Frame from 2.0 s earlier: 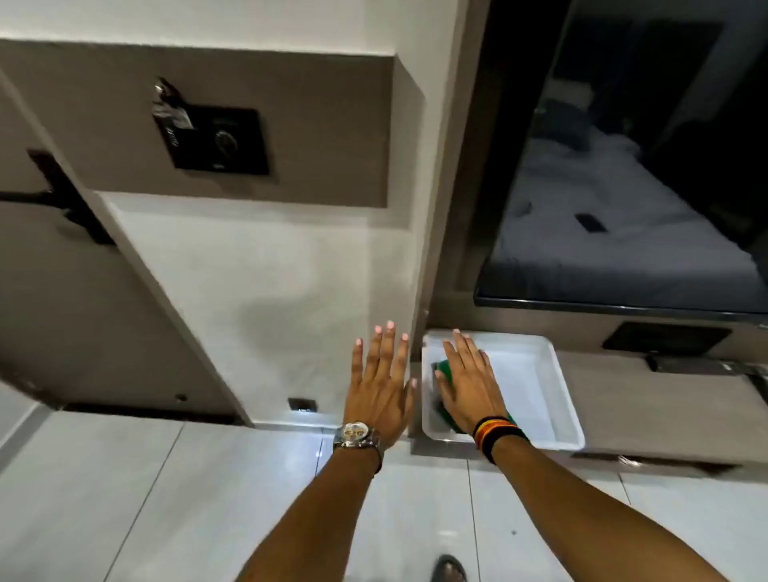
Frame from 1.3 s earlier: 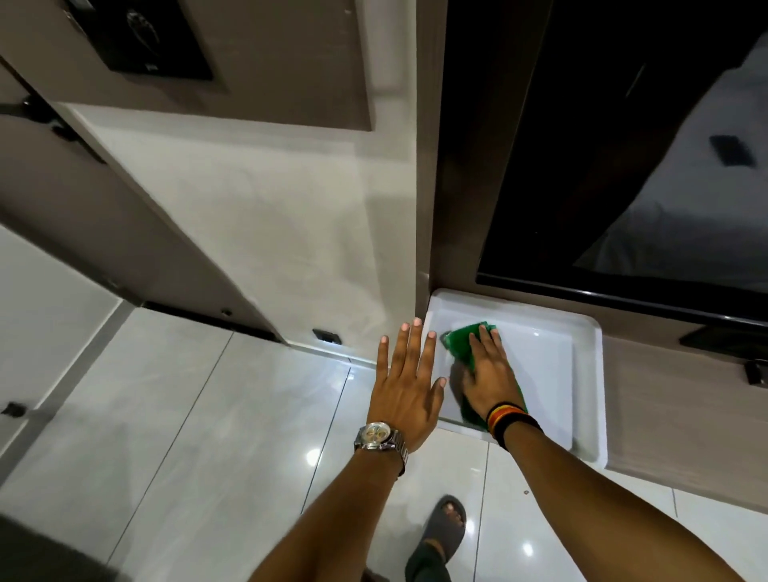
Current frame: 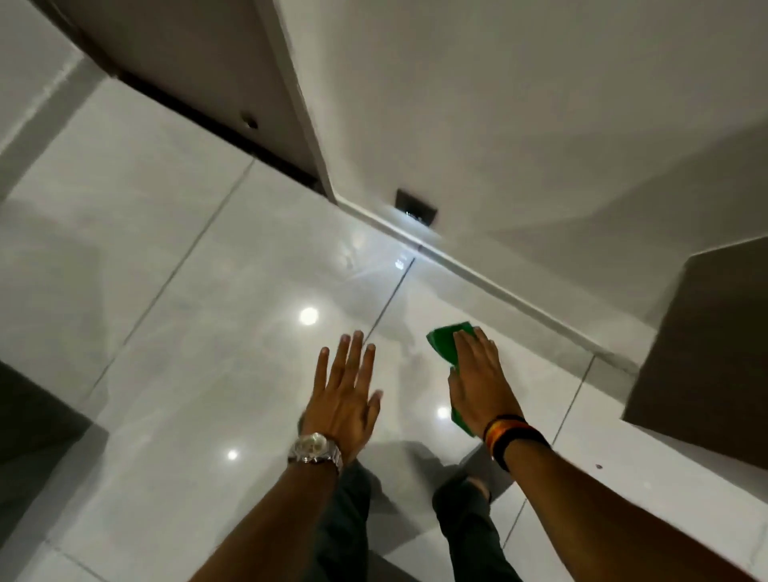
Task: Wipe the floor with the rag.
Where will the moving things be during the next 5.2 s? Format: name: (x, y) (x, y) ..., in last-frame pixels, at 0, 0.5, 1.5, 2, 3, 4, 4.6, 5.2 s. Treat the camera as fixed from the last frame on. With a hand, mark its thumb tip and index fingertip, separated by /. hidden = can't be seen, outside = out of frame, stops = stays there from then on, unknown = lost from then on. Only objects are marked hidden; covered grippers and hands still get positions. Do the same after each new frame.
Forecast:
green rag: (456, 366) (440, 344) (440, 343) (485, 342) (425, 276) (418, 267) (355, 238) (407, 255)
left hand: (380, 390)/(368, 346) (385, 341)/(378, 313) (379, 315)/(367, 291) (363, 297)/(349, 275) (357, 291)/(340, 271) stops
right hand: (456, 366)/(457, 329) (447, 349)/(449, 325) (465, 338)/(468, 324) (470, 348)/(468, 326) (410, 276)/(412, 257) (404, 271)/(401, 253) (354, 246)/(335, 235) (401, 260)/(389, 247)

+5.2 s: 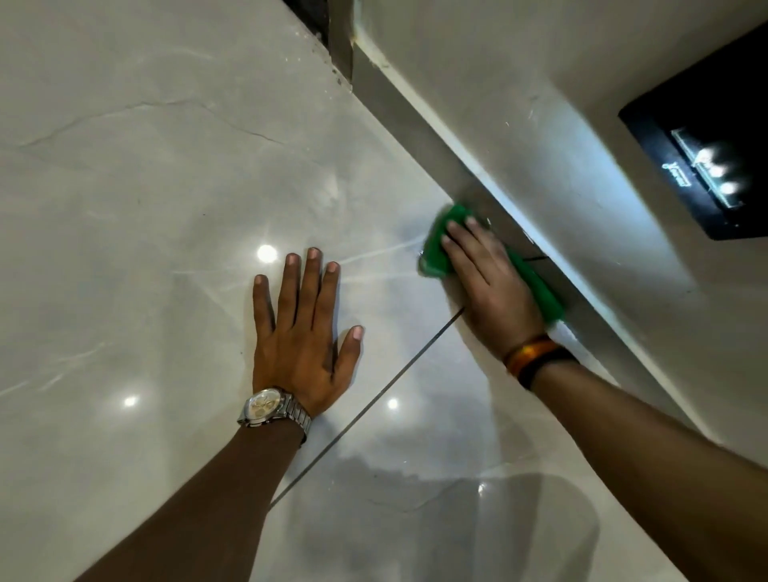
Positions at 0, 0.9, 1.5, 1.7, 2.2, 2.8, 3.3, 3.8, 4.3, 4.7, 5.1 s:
green rag: (490, 266) (514, 322) (375, 159) (462, 256) (347, 143) (435, 225) (394, 182) (437, 231) (389, 188) (341, 143) (402, 193)
right hand: (467, 271)/(450, 233) (486, 325)/(483, 277) (347, 159)/(336, 122) (431, 253)/(426, 220) (331, 134)/(313, 91) (395, 246)/(413, 195) (366, 192)/(365, 151) (409, 233)/(416, 199) (364, 195)/(373, 150) (320, 151)/(325, 99) (382, 197)/(375, 142)

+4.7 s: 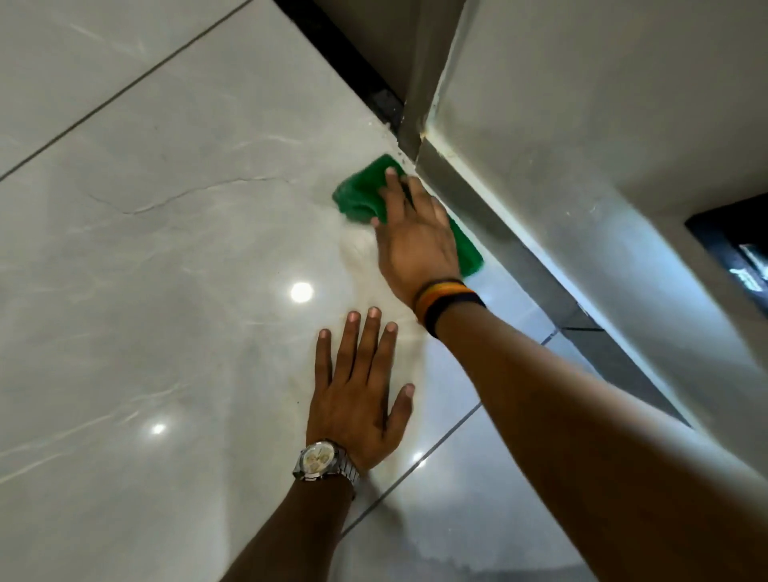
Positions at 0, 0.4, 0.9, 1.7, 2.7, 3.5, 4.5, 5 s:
green rag: (406, 216) (456, 258) (626, 461) (559, 388) (621, 457) (551, 383) (495, 294) (593, 407)
left hand: (404, 379)/(384, 318) (393, 375)/(384, 319) (451, 438)/(432, 385) (451, 440)/(432, 384) (453, 443)/(438, 386) (417, 400)/(409, 342) (418, 398)/(411, 341) (427, 441)/(409, 381)
right hand: (385, 222)/(393, 178) (439, 263)/(435, 215) (592, 458)/(618, 412) (548, 391)/(563, 344) (613, 481)/(611, 423) (547, 409)/(533, 350) (501, 321)/(469, 260) (595, 437)/(576, 383)

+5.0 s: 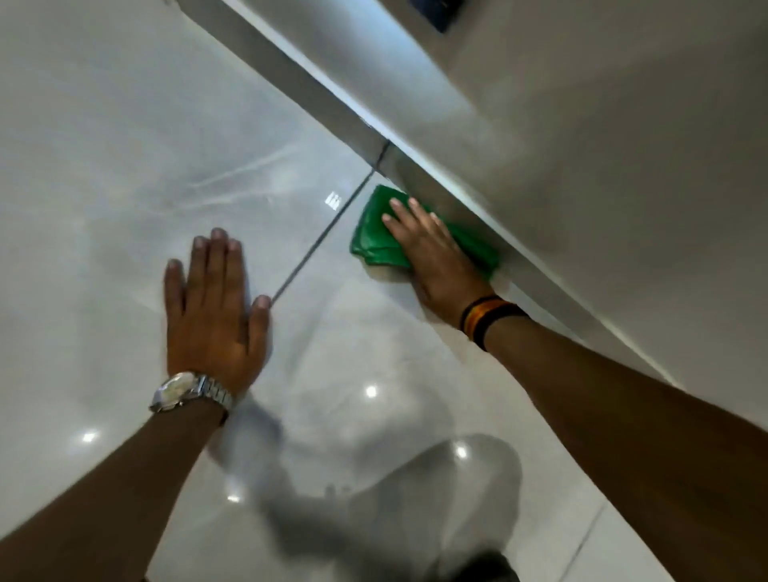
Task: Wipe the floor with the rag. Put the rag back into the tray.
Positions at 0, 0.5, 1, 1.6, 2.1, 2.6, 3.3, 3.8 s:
green rag: (420, 238) (552, 342) (395, 215) (265, 235) (253, 453) hidden hidden hidden
left hand: (258, 295)/(224, 239) (280, 321)/(241, 270) (207, 271)/(172, 219) (187, 302)/(174, 257) outside unknown
right hand: (425, 263)/(396, 214) (548, 374)/(528, 318) (394, 240)/(361, 180) (254, 249)/(194, 207) (313, 484)/(267, 356) unknown

